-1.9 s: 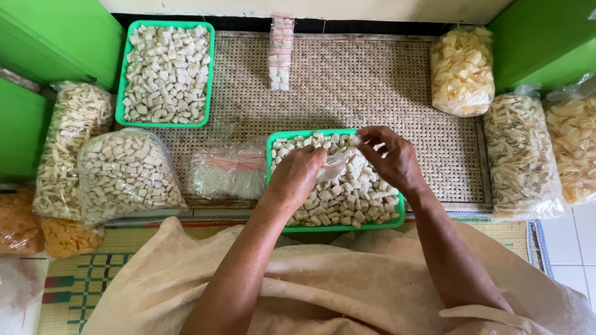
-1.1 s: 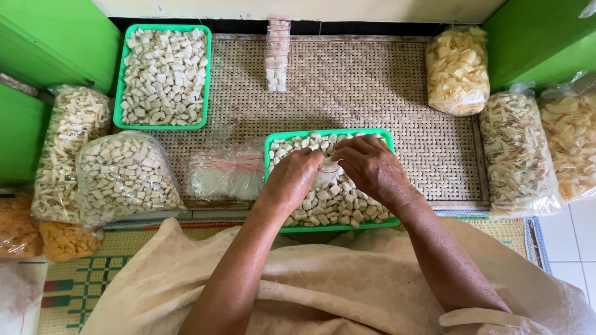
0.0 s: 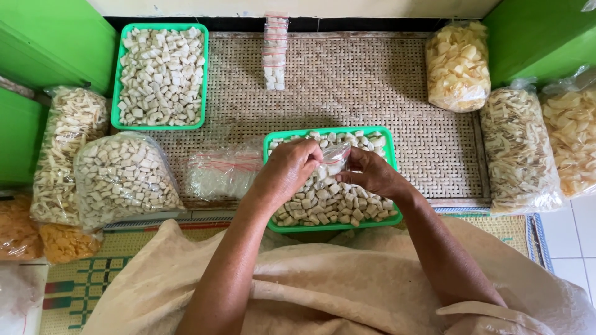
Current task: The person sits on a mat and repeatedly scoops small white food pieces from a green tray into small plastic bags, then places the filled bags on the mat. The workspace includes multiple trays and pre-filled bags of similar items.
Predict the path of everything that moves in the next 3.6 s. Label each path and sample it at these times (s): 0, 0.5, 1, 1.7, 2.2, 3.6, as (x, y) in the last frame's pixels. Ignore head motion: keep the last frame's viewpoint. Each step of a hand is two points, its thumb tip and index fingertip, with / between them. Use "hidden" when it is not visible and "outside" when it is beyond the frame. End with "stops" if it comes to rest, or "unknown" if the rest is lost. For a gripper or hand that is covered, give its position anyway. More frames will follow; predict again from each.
small clear zip bag: (332, 160) (327, 158) (324, 158) (328, 159) (331, 165) (328, 173)
right hand: (335, 180)/(331, 160) (379, 154)/(376, 143) (379, 177)/(379, 166) (382, 158)/(378, 152) (346, 150)/(345, 140) (336, 172)/(338, 167)

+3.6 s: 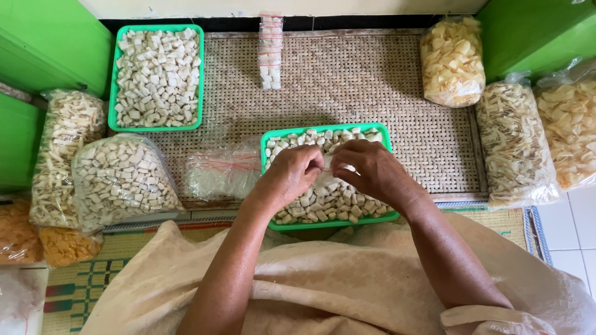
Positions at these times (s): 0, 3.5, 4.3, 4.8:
small clear zip bag: (325, 174) (288, 78) stops
right hand: (332, 173)/(334, 168) (259, 196)/(252, 194) (264, 190)/(241, 177) (258, 185)/(257, 178)

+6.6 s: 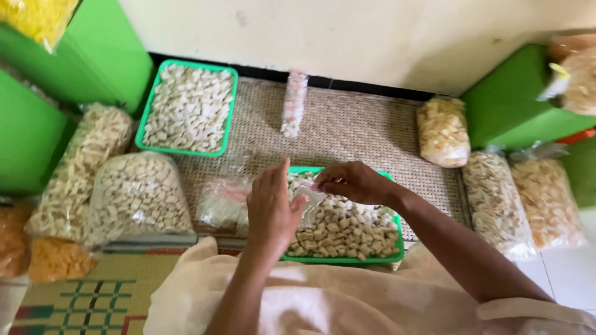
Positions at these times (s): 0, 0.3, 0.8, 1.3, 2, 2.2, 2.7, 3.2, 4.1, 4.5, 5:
small clear zip bag: (305, 198) (334, 206) (349, 201) (352, 203) (369, 202) (366, 191) (355, 192) (338, 183) (325, 174) (326, 172) (341, 184)
left hand: (301, 197)/(286, 160) (343, 199)/(342, 195) (358, 196)/(345, 189) (365, 200)/(358, 185) (381, 197)/(368, 187) (368, 182)/(362, 172) (342, 184)/(343, 183) (319, 185)/(326, 188) (306, 171)/(312, 173) (306, 173)/(314, 174) (317, 179)/(325, 185)
right hand: (323, 189)/(316, 185) (356, 192)/(349, 184) (378, 189)/(367, 179) (372, 182)/(374, 179) (389, 196)/(386, 191) (381, 190)/(388, 189) (361, 184)/(362, 184) (363, 177)/(344, 180) (347, 209)/(342, 199) (351, 215)/(349, 205) (363, 167)/(361, 155)

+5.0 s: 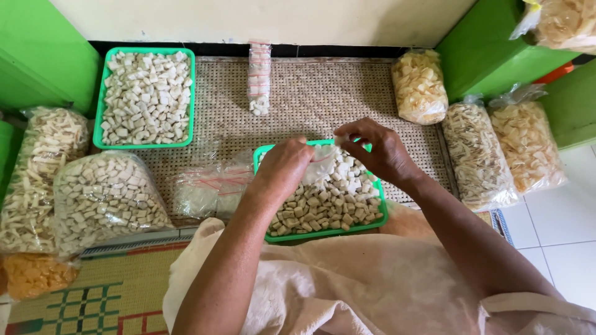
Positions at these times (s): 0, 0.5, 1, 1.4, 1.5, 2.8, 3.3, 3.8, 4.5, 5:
small clear zip bag: (320, 165) (323, 171) (333, 158) (331, 158) (330, 158) (315, 155) (322, 167) (327, 173) (324, 174) (311, 149)
small white food pieces: (340, 140) (326, 153) hidden hidden hidden hidden hidden hidden hidden hidden
small white food pieces: hidden hidden hidden hidden hidden hidden (354, 133) (328, 155) hidden hidden
left hand: (295, 162)/(304, 168) (310, 171)/(309, 170) (314, 161)/(310, 162) (311, 158)/(307, 160) (309, 157)/(306, 158) (298, 154)/(300, 156) (305, 168)/(307, 169) (313, 171)/(313, 173) (311, 169)/(314, 172) (291, 149)/(296, 154)
right hand: (340, 145)/(336, 132) (332, 161)/(331, 158) (341, 176)/(346, 164) (335, 174)/(340, 168) (337, 175)/(338, 169) (306, 217)/(302, 212) (360, 134)/(358, 125) (333, 158)/(328, 157) (339, 172)/(326, 170) (311, 201)/(305, 198)

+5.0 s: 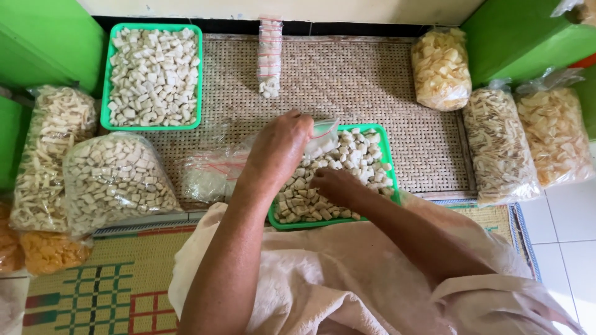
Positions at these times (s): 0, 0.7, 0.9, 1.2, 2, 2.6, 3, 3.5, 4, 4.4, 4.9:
small clear zip bag: (321, 139) (319, 140) (320, 138) (322, 138) (331, 156) (331, 160) (330, 157) (327, 162) stops
small white food pieces: hidden hidden hidden (327, 161) (337, 132) (335, 143) hidden hidden hidden hidden hidden
left hand: (300, 138)/(306, 144) (300, 140)/(306, 140) (300, 140)/(306, 139) (301, 140)/(305, 142) (311, 156)/(317, 154) (311, 156)/(314, 153) (312, 154)/(314, 153) (311, 158)/(316, 151) (313, 159)/(317, 151) (315, 159)/(317, 155) (320, 162)/(318, 160)
right hand: (319, 191)/(313, 187) (313, 191)/(309, 186) (320, 170)/(317, 166) (336, 156)/(331, 149) (341, 141)/(346, 124) (342, 141)/(345, 139) (339, 147)/(340, 137) (336, 151)/(340, 144) (343, 148)/(334, 142) (341, 165)/(329, 142) (336, 167)/(331, 153)

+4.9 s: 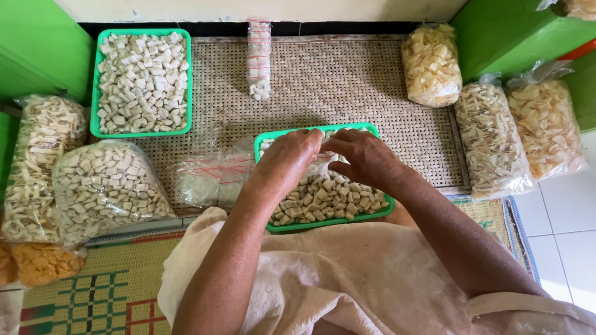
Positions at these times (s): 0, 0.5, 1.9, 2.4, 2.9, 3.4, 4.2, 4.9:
small clear zip bag: (321, 163) (319, 163) (309, 141) (313, 144) (324, 152) (326, 150) (320, 146) (317, 148)
left hand: (312, 161)/(309, 159) (311, 163)/(310, 158) (295, 148)/(298, 143) (296, 146)/(302, 143) (309, 149)/(310, 150) (308, 148)/(308, 149) (301, 143)/(304, 144) (303, 146)/(307, 151)
right hand: (328, 166)/(323, 152) (326, 158)/(326, 154) (331, 198)/(321, 194) (348, 132)/(341, 128) (334, 141)/(329, 130) (345, 142)/(340, 126) (317, 156)/(316, 139) (316, 157)/(313, 139)

